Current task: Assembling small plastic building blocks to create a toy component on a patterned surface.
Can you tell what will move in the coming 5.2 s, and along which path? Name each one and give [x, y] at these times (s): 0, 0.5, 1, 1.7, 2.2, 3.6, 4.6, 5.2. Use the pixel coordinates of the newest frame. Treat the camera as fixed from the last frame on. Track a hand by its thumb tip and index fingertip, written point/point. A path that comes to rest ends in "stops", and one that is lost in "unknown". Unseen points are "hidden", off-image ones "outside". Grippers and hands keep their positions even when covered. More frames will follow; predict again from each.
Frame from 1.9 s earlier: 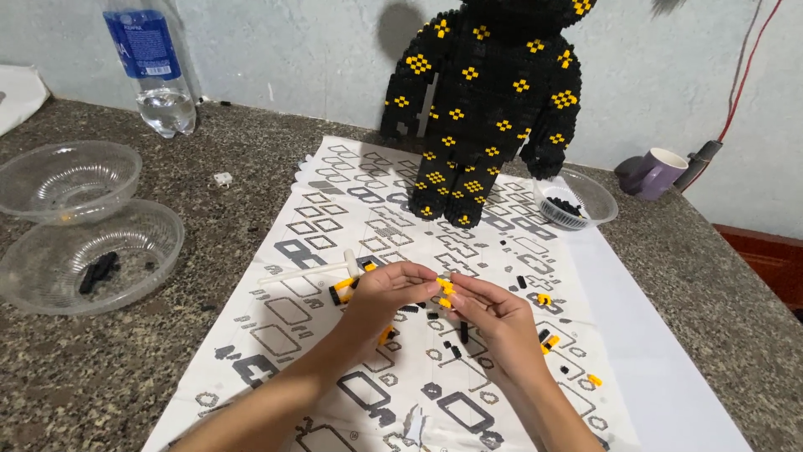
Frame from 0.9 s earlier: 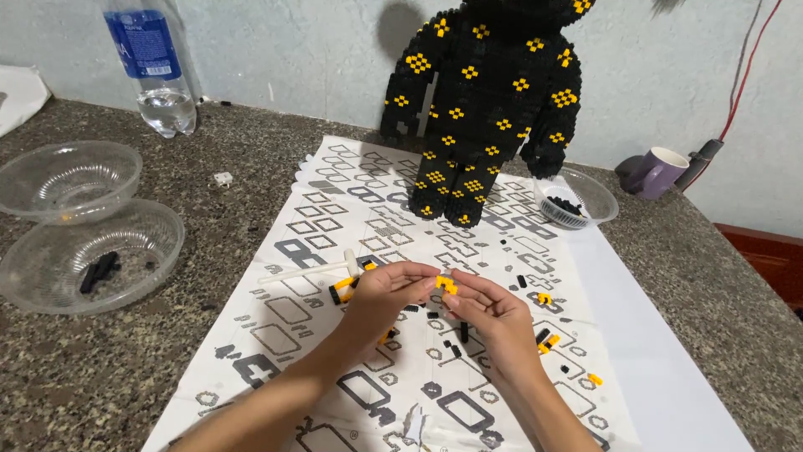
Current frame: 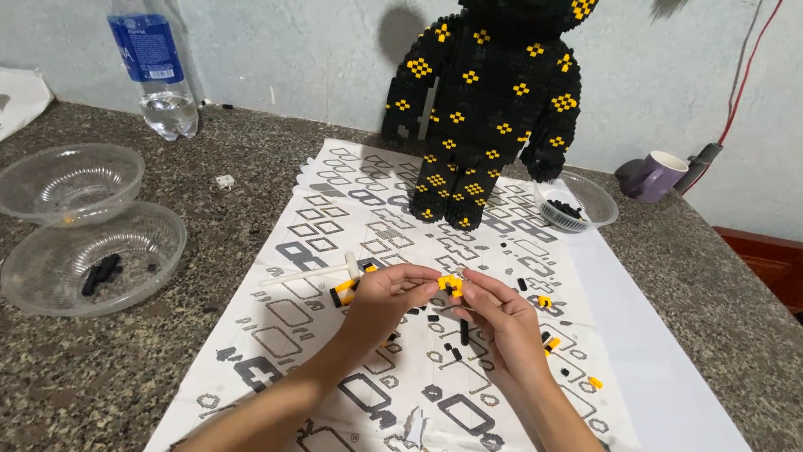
small yellow block assembly: [450, 285] [450, 288] [453, 287] [471, 277] [518, 270] [545, 284] [522, 307] [522, 307]
black and yellow brick cluster: [550, 344] [550, 344] [550, 344] [550, 344] [550, 344] [550, 344] [550, 344] [504, 320]
left hand: [436, 287]/[441, 278] [434, 289]/[442, 277] [429, 278]/[433, 272] [368, 290]/[382, 286] [389, 286]/[405, 284] [419, 296]/[417, 288] [392, 253]/[395, 246] [374, 252]/[380, 249]
right hand: [464, 290]/[462, 272] [460, 295]/[457, 275] [461, 296]/[460, 276] [478, 286]/[476, 269] [521, 274]/[525, 262] [554, 281]/[546, 277] [568, 383]/[563, 359] [508, 330]/[501, 314]

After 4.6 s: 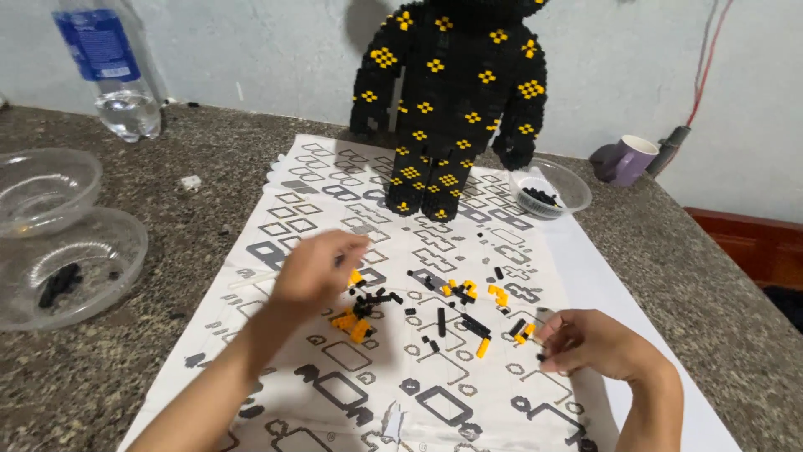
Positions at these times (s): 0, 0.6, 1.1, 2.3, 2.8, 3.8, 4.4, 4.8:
small yellow block assembly: [498, 296] [498, 296] [498, 296] [498, 296] [491, 294] [430, 299] stops
black and yellow brick cluster: [522, 331] [477, 308] hidden hidden hidden hidden hidden hidden
left hand: [364, 247]/[368, 240] [346, 247]/[353, 243] [408, 310]/[405, 310] [369, 250]/[374, 244] [386, 262]/[392, 261] [421, 296]/[427, 282] stops
right hand: [546, 366]/[540, 344] [485, 319]/[477, 303] [412, 313]/[411, 301] [511, 281]/[515, 266] [485, 300]/[492, 283] [438, 294]/[441, 271] stops

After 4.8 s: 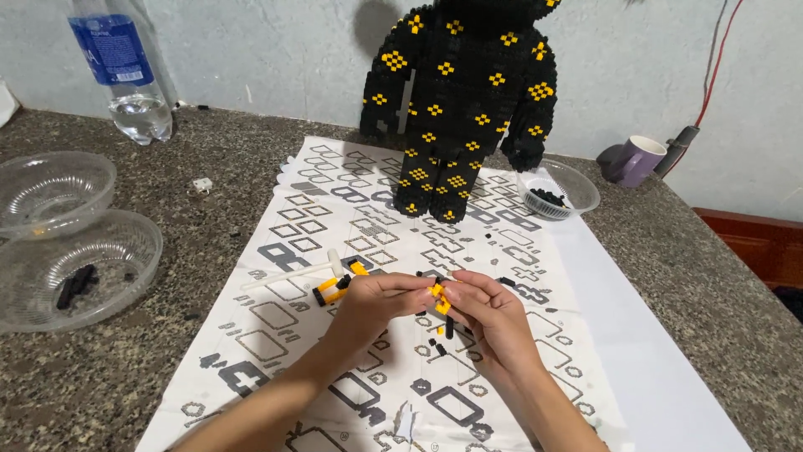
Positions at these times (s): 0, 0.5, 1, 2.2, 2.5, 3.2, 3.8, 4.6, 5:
small yellow block assembly: [440, 299] [442, 300] [442, 300] [442, 303] [442, 303] [441, 302] [441, 298] [458, 280] [466, 275]
left hand: [426, 294]/[432, 282] [426, 296]/[432, 287] [424, 299]/[432, 289] [429, 300]/[433, 292] [429, 301]/[432, 293] [430, 304]/[431, 294] [425, 297]/[429, 289] [425, 291]/[430, 280] [418, 327]/[436, 341]
right hand: [449, 291]/[453, 275] [450, 292]/[452, 276] [452, 293]/[454, 276] [452, 296]/[453, 279] [451, 297]/[453, 280] [449, 295]/[452, 279] [458, 280]/[445, 279] [466, 283]/[469, 267] [474, 281]/[471, 267]

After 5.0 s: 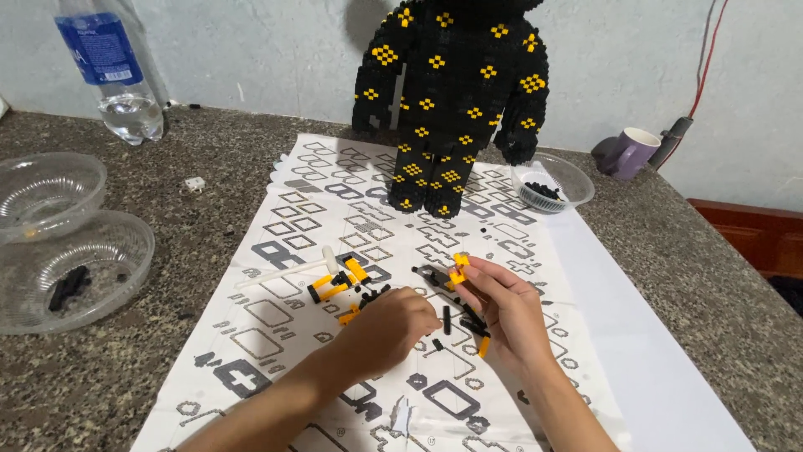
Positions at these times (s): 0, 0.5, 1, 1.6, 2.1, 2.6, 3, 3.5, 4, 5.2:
small yellow block assembly: [459, 269] [457, 270] [443, 281] [425, 291] [423, 291] [423, 292] [420, 294] [422, 293] [422, 295] [449, 273]
tiny yellow brick: [432, 314] [428, 301] [425, 288] hidden hidden hidden hidden hidden hidden hidden
left hand: [413, 322]/[431, 335] [434, 335]/[434, 340] [424, 287]/[424, 287] [417, 283]/[421, 275] [418, 284]/[422, 277] [418, 284]/[422, 279] [416, 287]/[421, 282] [418, 287]/[421, 280] [416, 284]/[423, 278] [437, 345]/[449, 335]
right hand: [468, 274]/[464, 260] [467, 275]/[462, 260] [452, 283]/[447, 271] [433, 294]/[429, 278] [433, 296]/[428, 280] [431, 297]/[427, 281] [430, 299]/[422, 281] [431, 297]/[424, 279] [433, 298]/[425, 276] [460, 283]/[459, 263]

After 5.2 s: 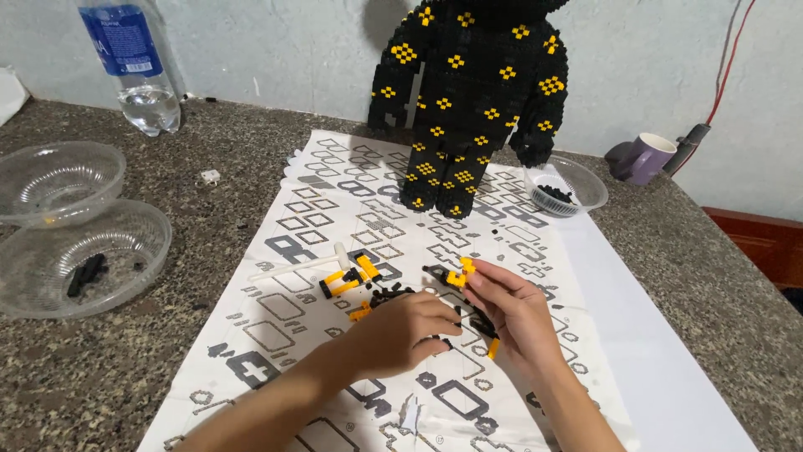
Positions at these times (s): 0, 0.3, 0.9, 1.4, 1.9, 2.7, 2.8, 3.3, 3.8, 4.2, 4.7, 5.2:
small yellow block assembly: [460, 272] [466, 271] [485, 269] [462, 274] [450, 281] stops
left hand: [447, 345]/[459, 335] [429, 317]/[432, 314] [445, 309]/[463, 290] [436, 303]/[441, 298] [434, 269]/[437, 260] [439, 272]/[443, 264] [440, 273]/[443, 267] stops
right hand: [472, 283]/[471, 263] [480, 276]/[480, 260] [491, 272]/[493, 262] [471, 279]/[468, 263] [458, 284]/[455, 268] stops

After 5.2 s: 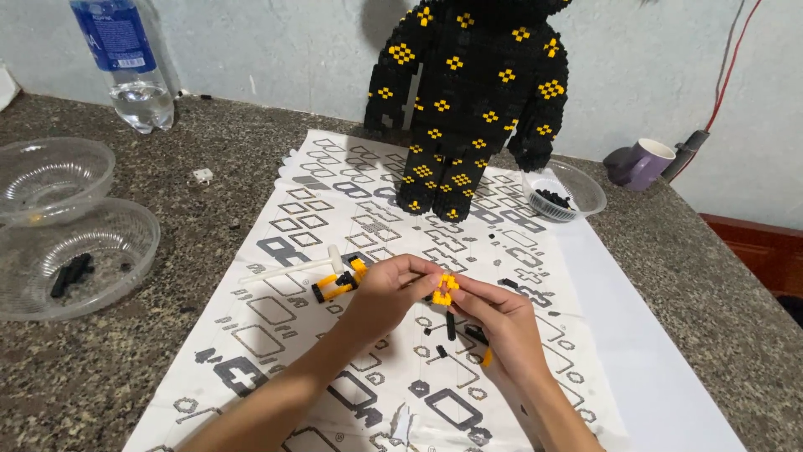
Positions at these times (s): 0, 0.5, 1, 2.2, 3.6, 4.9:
small yellow block assembly: [444, 290] [447, 291] [453, 292] [453, 289] [469, 277] [455, 276]
left hand: [438, 279]/[443, 276] [438, 280]/[443, 279] [442, 284]/[447, 279] [445, 281]/[448, 279] [377, 250]/[383, 246] [369, 282]/[388, 281]
right hand: [453, 293]/[450, 277] [454, 294]/[451, 276] [460, 289]/[460, 268] [455, 290]/[461, 266] [478, 281]/[475, 261] [462, 290]/[462, 258]

